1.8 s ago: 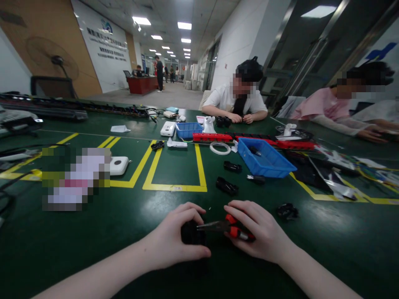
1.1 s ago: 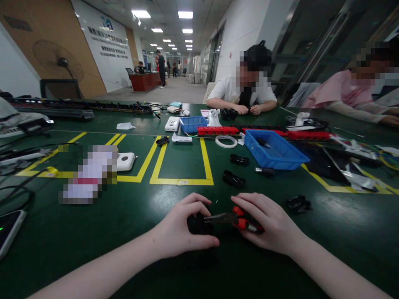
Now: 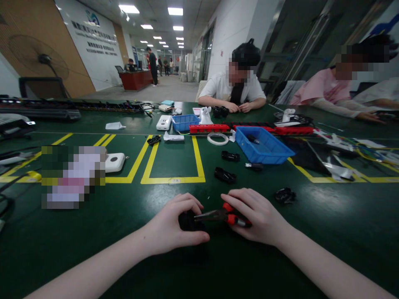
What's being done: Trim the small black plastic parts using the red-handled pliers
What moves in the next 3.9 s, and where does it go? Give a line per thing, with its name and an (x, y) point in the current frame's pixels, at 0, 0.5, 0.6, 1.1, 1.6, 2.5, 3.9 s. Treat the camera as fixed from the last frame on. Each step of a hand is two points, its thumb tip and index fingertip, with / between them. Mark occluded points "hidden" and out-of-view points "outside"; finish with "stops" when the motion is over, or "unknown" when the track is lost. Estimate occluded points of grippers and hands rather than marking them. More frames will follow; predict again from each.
red-handled needle-nose pliers: (225, 214) (225, 213) (226, 213) (226, 213) (224, 212) (222, 202) (224, 198)
small black bundled cable part: (191, 222) (190, 221) (191, 223) (192, 224) (191, 222) (183, 209) (191, 212)
left hand: (207, 236)/(200, 223) (205, 236)/(202, 220) (206, 236)/(203, 221) (205, 238)/(203, 221) (203, 232)/(201, 219) (192, 210)/(191, 204) (189, 211)/(194, 208)
right hand: (231, 216)/(221, 196) (232, 215)/(223, 199) (232, 216)/(223, 200) (231, 218)/(223, 203) (230, 215)/(220, 196) (225, 208)/(221, 188) (234, 194)/(231, 187)

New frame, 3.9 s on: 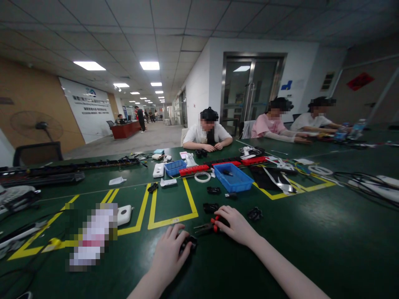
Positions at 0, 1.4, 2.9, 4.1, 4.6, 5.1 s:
red-handled needle-nose pliers: (211, 226) (210, 229) (209, 219) (215, 238) (225, 234) (232, 236)
small black bundled cable part: (189, 243) (189, 245) (183, 246) (182, 256) (203, 241) (202, 242)
left hand: (188, 242)/(191, 239) (185, 237)/(188, 240) (192, 253)/(193, 240) (190, 257)/(190, 249) (211, 247)/(209, 233) (210, 246)/(208, 225)
right hand: (217, 221)/(214, 216) (222, 238)/(219, 224) (216, 220)/(223, 201) (227, 231)/(227, 220) (238, 230)/(235, 219) (245, 234)/(240, 220)

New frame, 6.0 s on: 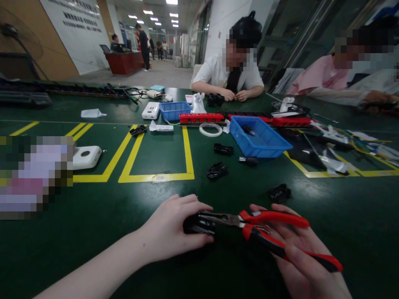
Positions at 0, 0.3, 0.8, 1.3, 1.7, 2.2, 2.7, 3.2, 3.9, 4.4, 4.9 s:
red-handled needle-nose pliers: (247, 224) (246, 224) (253, 222) (258, 219) (261, 220) (257, 220) (258, 219) (256, 219) (258, 224) (255, 217) (249, 219)
small black bundled cable part: (199, 224) (199, 225) (200, 218) (199, 216) (199, 218) (200, 220) (200, 217) (200, 219) (198, 216) stops
left hand: (209, 236)/(215, 213) (213, 236)/(215, 218) (212, 231)/(215, 202) (212, 227)/(213, 208) (213, 232)/(215, 207) (214, 236)/(217, 205) (211, 228)/(213, 203) (214, 231)/(216, 210) (211, 225)/(214, 206) (213, 230)/(215, 204) (211, 224)/(214, 206)
right hand: (279, 229)/(269, 202) (282, 227)/(272, 207) (287, 226)/(284, 205) (297, 217)/(283, 202) (302, 223)/(286, 202) (293, 221)/(281, 203) (296, 220)/(282, 204) (294, 217)/(278, 204) (294, 235)/(291, 210) (287, 212)/(274, 204) (270, 222)/(265, 207)

